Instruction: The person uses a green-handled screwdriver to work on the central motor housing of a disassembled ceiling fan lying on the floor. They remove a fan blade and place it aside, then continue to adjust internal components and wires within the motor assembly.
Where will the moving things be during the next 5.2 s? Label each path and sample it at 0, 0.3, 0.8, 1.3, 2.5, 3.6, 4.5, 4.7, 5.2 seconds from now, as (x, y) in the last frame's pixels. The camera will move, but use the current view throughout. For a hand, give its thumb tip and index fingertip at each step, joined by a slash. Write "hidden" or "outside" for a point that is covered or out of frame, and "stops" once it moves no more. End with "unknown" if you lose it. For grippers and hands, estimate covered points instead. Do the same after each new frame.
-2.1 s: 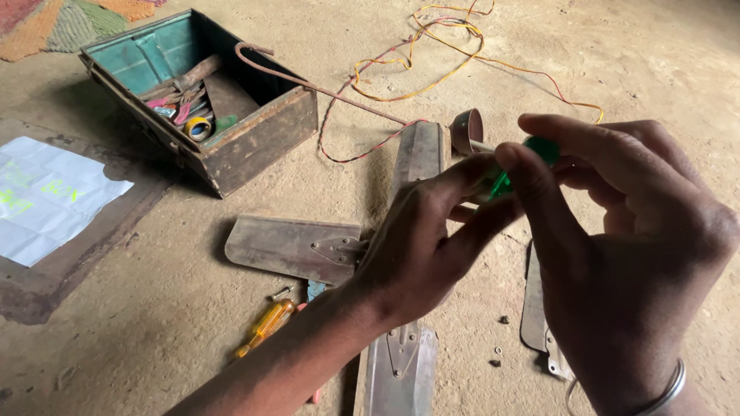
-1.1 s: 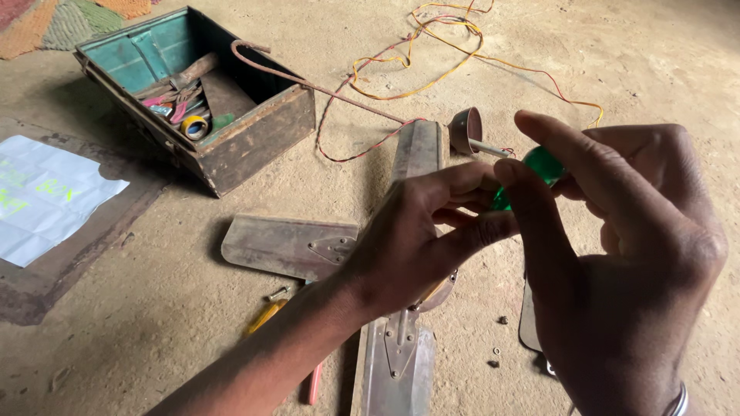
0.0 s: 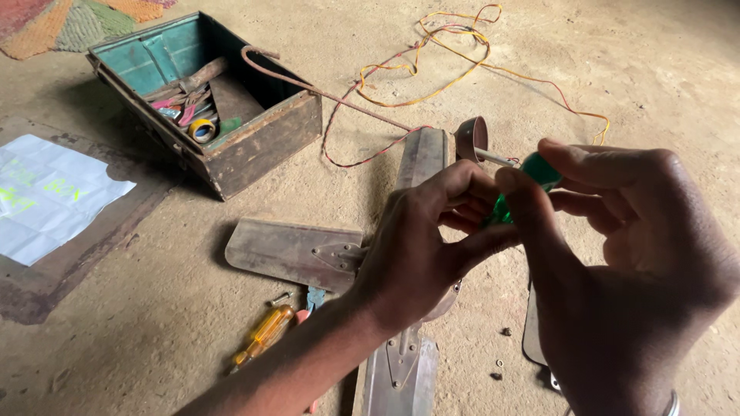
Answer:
green-handled screwdriver: (501, 209) (497, 211) (510, 199) (497, 209) (536, 184) (537, 170) (548, 151) (531, 144) (478, 180)
left hand: (523, 230)/(511, 199) (520, 225)/(510, 192) (516, 222)/(521, 192) (526, 216)/(496, 197) (520, 225)/(514, 193) (512, 225)/(527, 179) (490, 216)/(512, 188) (486, 215)/(502, 194) (499, 206)/(508, 178)
right hand: (518, 179)/(560, 165) (518, 180)/(557, 161) (527, 171)/(557, 144) (519, 181)/(550, 128) (508, 185)/(545, 117) (500, 169)/(556, 140) (524, 145)/(569, 138) (512, 143)/(547, 134) (500, 139)/(513, 109)

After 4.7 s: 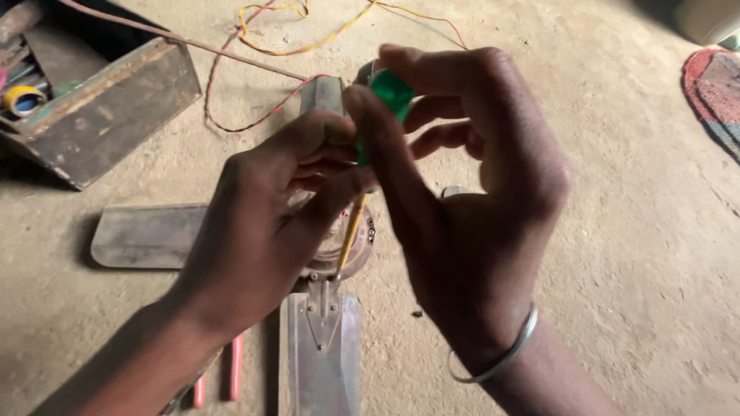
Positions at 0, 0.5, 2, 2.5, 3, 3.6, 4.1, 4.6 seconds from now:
green-handled screwdriver: (387, 106) (333, 157) (382, 134) (370, 140) (345, 144) (358, 134) (358, 116) (335, 170)
left hand: (360, 192)/(373, 166) (367, 183)/(373, 148) (377, 198)/(369, 163) (371, 209)/(370, 161) (352, 211)/(361, 156) (361, 206)/(349, 160) (353, 194)/(360, 162) (358, 200)/(364, 163)
right hand: (360, 108)/(395, 94) (341, 106)/(347, 66) (342, 141)/(366, 82) (338, 151)/(348, 85) (307, 150)/(323, 75) (317, 137)/(357, 87) (330, 126)/(363, 90) (327, 128)/(362, 86)

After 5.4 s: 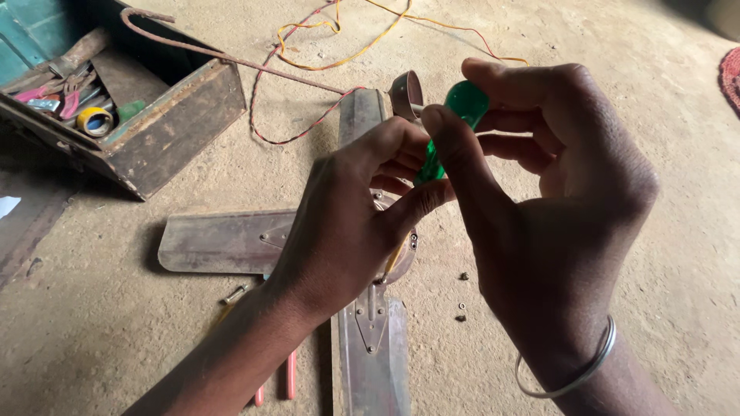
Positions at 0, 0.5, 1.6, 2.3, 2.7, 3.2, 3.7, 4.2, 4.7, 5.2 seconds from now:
green-handled screwdriver: (431, 163) (436, 162) (449, 163) (450, 165) (456, 168) (452, 156) (453, 157) (453, 151) (454, 145) (458, 152)
left hand: (451, 187)/(443, 156) (455, 180)/(457, 154) (464, 186)/(470, 137) (472, 186)/(471, 145) (470, 189)/(474, 135) (464, 174)/(457, 145) (472, 170)/(470, 137) (470, 167)/(472, 127) (476, 159)/(473, 113) (484, 162)/(477, 99)
right hand: (437, 116)/(472, 76) (443, 117)/(479, 74) (452, 132)/(512, 69) (451, 119)/(490, 94) (468, 129)/(486, 91) (462, 126)/(501, 81) (464, 134)/(482, 84) (465, 141)/(483, 80) (470, 127)/(490, 81) (470, 113)/(485, 75)

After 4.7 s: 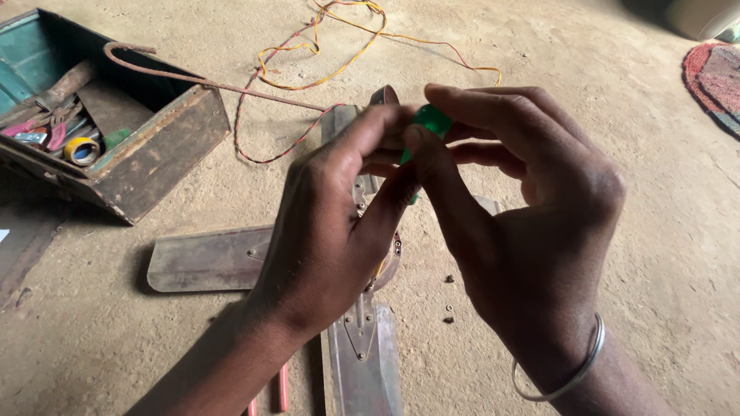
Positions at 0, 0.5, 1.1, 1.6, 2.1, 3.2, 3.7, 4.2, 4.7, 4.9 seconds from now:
green-handled screwdriver: (408, 155) (412, 161) (409, 158) (407, 163) (421, 133) (415, 157) (419, 163) (419, 160) (416, 166) (414, 165)
left hand: (431, 166)/(425, 125) (439, 169)/(427, 112) (442, 167)/(429, 104) (440, 171)/(420, 112) (438, 160)/(430, 89) (440, 176)/(430, 138) (440, 186)/(433, 147) (440, 178)/(435, 141) (439, 178)/(426, 117) (434, 177)/(431, 126)

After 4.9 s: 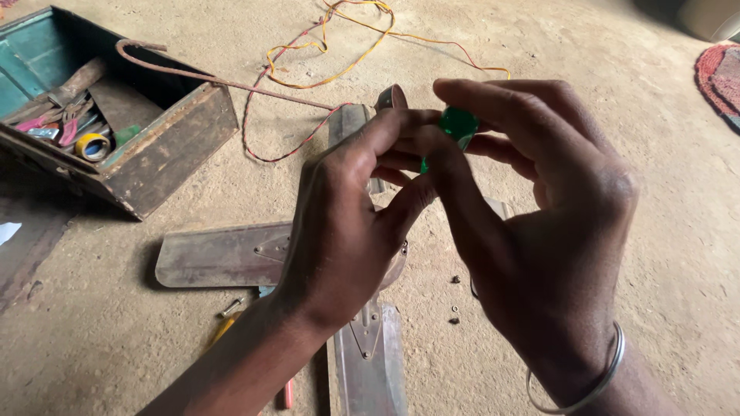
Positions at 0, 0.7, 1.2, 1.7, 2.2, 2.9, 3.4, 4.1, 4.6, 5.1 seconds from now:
green-handled screwdriver: (427, 164) (429, 169) (452, 144) (455, 142) (432, 163) (426, 165) (452, 141) (433, 169) (435, 174) (434, 166)
left hand: (446, 176)/(444, 125) (454, 187)/(447, 158) (449, 182)/(437, 154) (446, 186)/(436, 159) (449, 190)/(450, 154) (457, 176)/(426, 148) (454, 175)/(433, 143) (456, 187)/(440, 147) (460, 187)/(440, 151) (458, 179)/(437, 154)
right hand: (426, 141)/(444, 87) (427, 137)/(454, 96) (424, 150)/(454, 109) (422, 147)/(461, 98) (435, 138)/(456, 92) (428, 133)/(453, 91) (428, 140)/(439, 100) (442, 136)/(451, 102) (436, 142)/(462, 100) (439, 137)/(473, 85)

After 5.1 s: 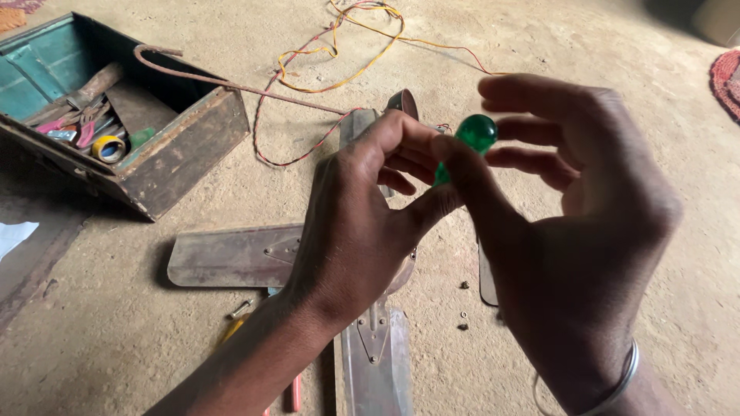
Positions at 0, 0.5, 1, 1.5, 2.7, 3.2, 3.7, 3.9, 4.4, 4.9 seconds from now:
green-handled screwdriver: (444, 173) (460, 143) (472, 146) (472, 145) (407, 141) (399, 173) (406, 199) (401, 203) (388, 231) (385, 242)
left hand: (467, 186)/(447, 161) (463, 183)/(450, 157) (466, 187)/(453, 154) (463, 191)/(453, 160) (421, 160)/(414, 158) (409, 188)/(404, 174) (410, 208)/(406, 196) (406, 209)/(402, 197) (389, 240)/(385, 232) (370, 257)/(371, 249)
right hand: (450, 145)/(485, 94) (439, 148)/(470, 104) (441, 148)/(463, 101) (436, 143)/(458, 89) (441, 161)/(452, 119) (426, 176)/(416, 168) (421, 192)/(405, 200) (421, 196)/(407, 207) (407, 232)/(399, 237) (389, 266)/(394, 254)

